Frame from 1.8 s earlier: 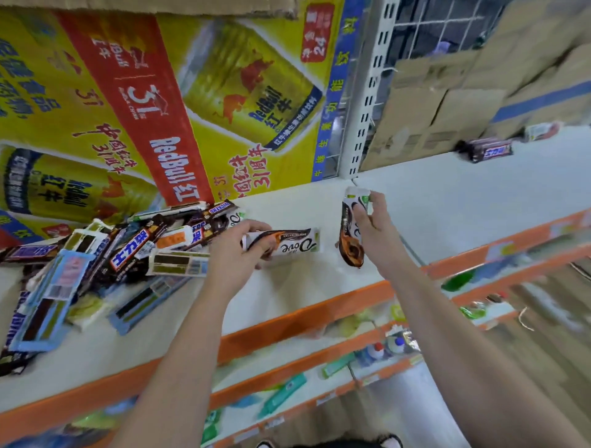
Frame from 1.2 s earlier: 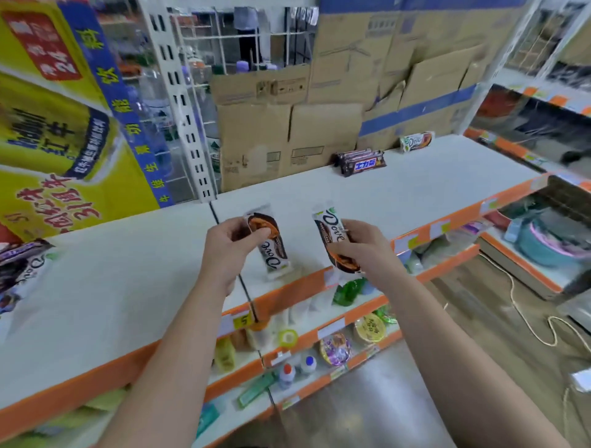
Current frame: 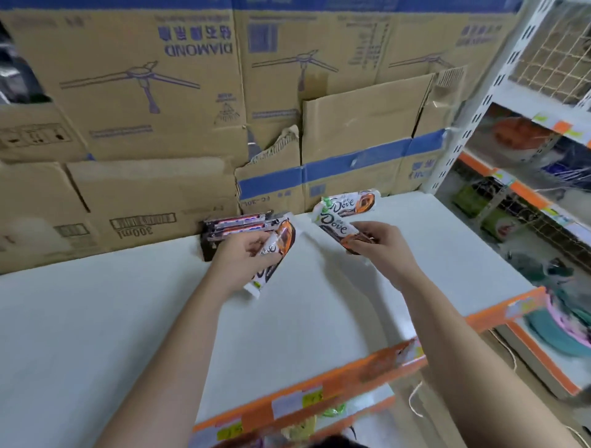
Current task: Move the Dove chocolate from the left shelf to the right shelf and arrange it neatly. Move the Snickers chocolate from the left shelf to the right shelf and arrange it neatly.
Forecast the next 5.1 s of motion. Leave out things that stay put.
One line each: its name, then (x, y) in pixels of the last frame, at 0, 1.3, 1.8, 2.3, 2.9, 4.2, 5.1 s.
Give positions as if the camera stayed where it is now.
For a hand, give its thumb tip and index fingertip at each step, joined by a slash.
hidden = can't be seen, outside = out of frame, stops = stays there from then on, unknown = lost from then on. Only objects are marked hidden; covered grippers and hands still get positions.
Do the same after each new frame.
white and orange Dove chocolate bar: (271, 256) (322, 246) (325, 250) (328, 246) (342, 233) (358, 214) hidden
white and orange Dove chocolate bar: (342, 229) (392, 219) (379, 209) (371, 205) (370, 201) (370, 201) hidden
left hand: (282, 260)/(282, 244) (325, 247)/(322, 230) (322, 262)/(328, 240) (323, 259)/(328, 241) (337, 239)/(331, 225) (315, 224)/(307, 224) outside
right hand: (349, 243)/(342, 232) (383, 228)/(378, 217) (377, 216)/(377, 205) (373, 212)/(379, 204) (389, 211)/(386, 207) (371, 215)/(366, 213) outside

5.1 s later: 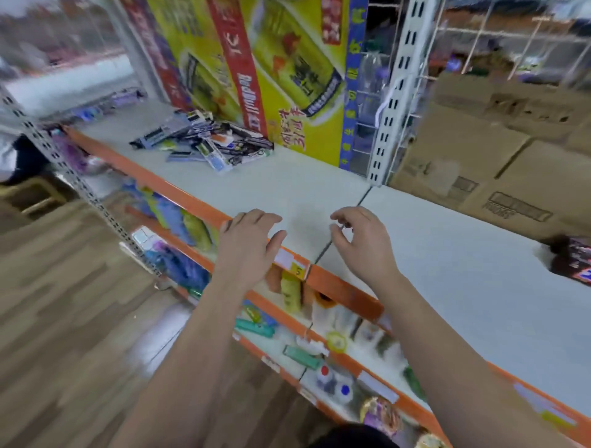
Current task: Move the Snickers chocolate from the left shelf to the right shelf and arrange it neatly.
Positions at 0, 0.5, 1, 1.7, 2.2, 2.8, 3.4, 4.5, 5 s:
long brown Snickers bar: hidden (237, 150) (237, 150) (237, 150) (237, 150) (237, 150) (238, 144) (426, 249) (550, 288)
short brown Snickers bar: hidden (260, 143) (260, 143) (260, 143) (258, 145) (261, 144) (275, 146) (490, 308) outside
white and blue Dove chocolate bar: (214, 157) (214, 157) (214, 157) (220, 164) (213, 170) (211, 175) (211, 175) hidden hidden
white and blue Dove chocolate bar: hidden (248, 160) (248, 160) (259, 167) (259, 174) (259, 174) (259, 174) (259, 174) hidden
left hand: (281, 231)/(277, 222) (211, 171)/(211, 166) (203, 149)/(206, 150) (210, 156)/(217, 145) (198, 171)/(201, 158) (226, 145)/(234, 137) (229, 140)/(233, 134) (406, 256)/(425, 248) (540, 280)/(551, 278)
right hand: (334, 227)/(333, 220) (259, 162)/(260, 160) (252, 154)/(254, 152) (256, 156)/(257, 154) (258, 141)/(258, 139) (254, 145)/(260, 138) (269, 148)/(275, 144) (488, 313)/(489, 310) outside

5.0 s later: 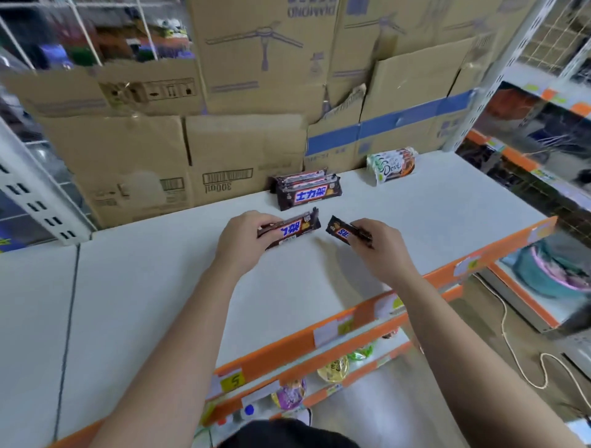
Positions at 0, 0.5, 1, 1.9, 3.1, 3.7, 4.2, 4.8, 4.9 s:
long brown Snickers bar: (289, 228) (311, 208) (319, 201) (319, 196) stops
short brown Snickers bar: (349, 233) (364, 205) (363, 201) (361, 200) (241, 193) (240, 195) (240, 197) (242, 191) (241, 198)
left hand: (279, 231)/(284, 222) (302, 216)/(301, 200) (308, 201)/(304, 189) (307, 201)/(301, 190) (214, 237)/(210, 239) stops
right hand: (353, 236)/(350, 231) (367, 208)/(364, 208) (368, 201)/(362, 203) (367, 200)/(359, 201) (252, 191)/(249, 185) (256, 194)/(250, 186) (251, 189)/(244, 189) (253, 189)/(246, 181) (255, 194)/(247, 189)

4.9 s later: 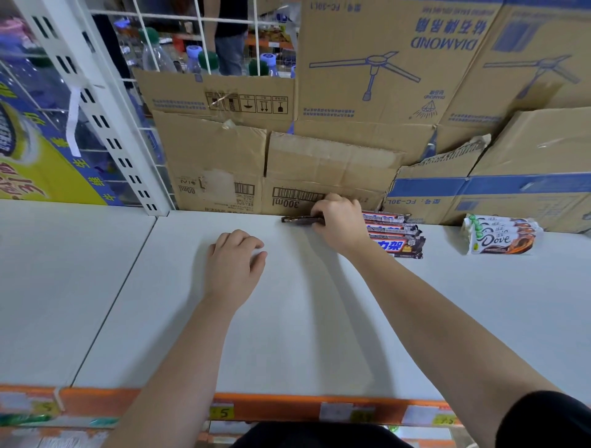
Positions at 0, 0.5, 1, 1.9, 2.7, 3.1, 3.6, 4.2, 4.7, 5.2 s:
left hand: (259, 254)/(259, 250) (294, 226)/(293, 223) (281, 241)/(275, 230) (265, 254)/(260, 250) (220, 311)/(223, 289) (44, 406)/(59, 377) outside outside outside outside
right hand: (318, 221)/(313, 213) (304, 221)/(303, 204) (320, 215)/(318, 211) (320, 208)/(328, 206) (285, 297)/(278, 286) (146, 364)/(141, 348) outside outside outside outside

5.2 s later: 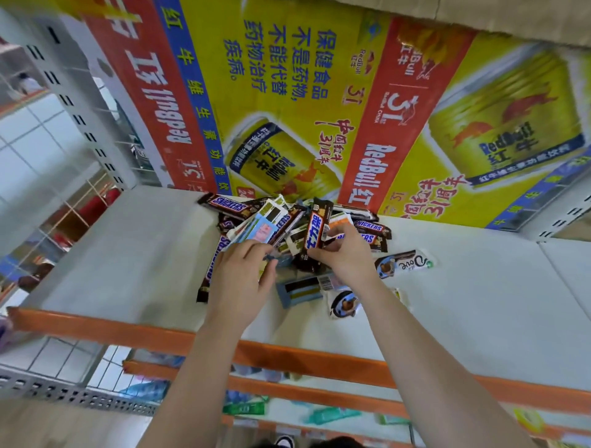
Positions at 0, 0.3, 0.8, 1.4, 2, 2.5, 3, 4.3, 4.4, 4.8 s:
long brown Snickers bar: (316, 231) (326, 241) (357, 248) (361, 256) (367, 260) (458, 300) outside outside outside outside
long brown Snickers bar: (286, 224) (286, 224) (289, 221) (283, 225) (305, 223) (412, 247) outside outside outside outside
left hand: (273, 260)/(270, 254) (276, 247)/(273, 240) (289, 246)/(277, 227) (287, 237)/(268, 230) (294, 213)/(303, 207) (408, 254)/(414, 236) outside outside outside outside
right hand: (307, 248)/(326, 236) (330, 251)/(327, 245) (366, 252)/(363, 245) (374, 240)/(373, 241) (380, 238)/(377, 238) (490, 276)/(485, 283) outside outside outside outside

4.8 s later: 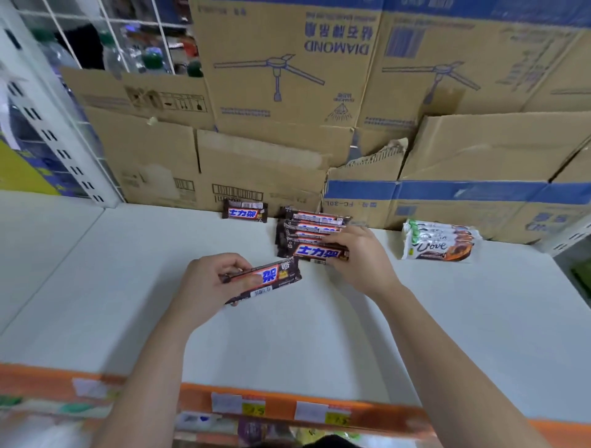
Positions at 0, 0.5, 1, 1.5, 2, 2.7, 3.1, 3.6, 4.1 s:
long brown Snickers bar: (263, 279) (273, 277) (312, 267) (320, 262) (310, 260) hidden hidden hidden hidden
left hand: (259, 277)/(253, 277) (273, 279)/(267, 270) (301, 265)/(309, 256) (303, 257)/(300, 248) (245, 267)/(240, 268) outside outside outside outside
right hand: (327, 257)/(322, 238) (328, 254)/(325, 239) (374, 272)/(366, 264) (377, 285)/(369, 280) (324, 277)/(317, 269) outside outside outside outside

